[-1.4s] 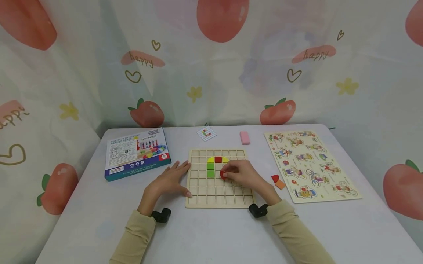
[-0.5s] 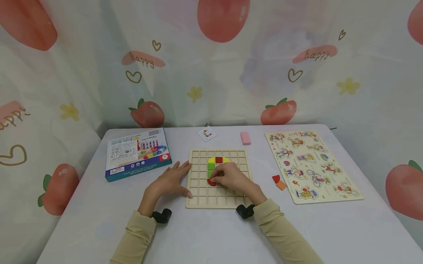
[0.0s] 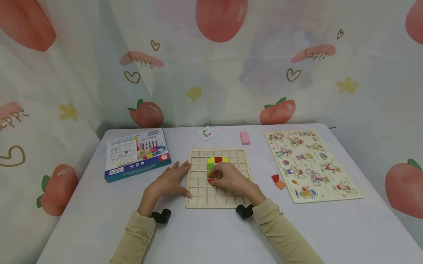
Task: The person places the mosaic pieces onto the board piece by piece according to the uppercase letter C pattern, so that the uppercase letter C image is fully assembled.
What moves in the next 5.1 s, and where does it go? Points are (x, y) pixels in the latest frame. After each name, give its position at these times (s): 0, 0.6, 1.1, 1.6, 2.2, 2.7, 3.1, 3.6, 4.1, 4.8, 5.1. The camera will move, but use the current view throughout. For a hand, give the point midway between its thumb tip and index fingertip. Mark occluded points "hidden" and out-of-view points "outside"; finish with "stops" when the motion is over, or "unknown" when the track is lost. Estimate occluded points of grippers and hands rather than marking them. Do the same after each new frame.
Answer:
orange square mosaic piece: (280, 185) (280, 185) hidden hidden (280, 185) (278, 184) (269, 181) (253, 178) (243, 176) (228, 179) (223, 181)
right hand: (217, 181) (227, 178) (249, 177) (273, 178) (285, 182) (282, 183) (275, 179) (261, 175) (250, 174) (237, 178) (231, 181)

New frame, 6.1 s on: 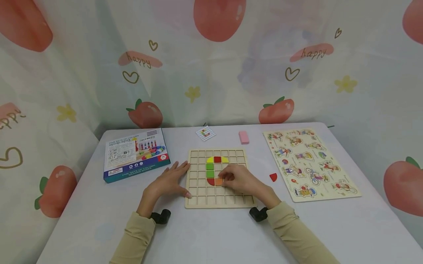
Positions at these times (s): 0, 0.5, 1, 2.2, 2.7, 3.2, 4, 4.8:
red quarter-circle mosaic piece: (273, 177) (273, 177) hidden (274, 177) (273, 178) (260, 178) (242, 178) (229, 181)
right hand: (228, 181) (238, 179) (257, 177) (279, 178) (277, 179) (267, 177) (250, 176) (236, 179)

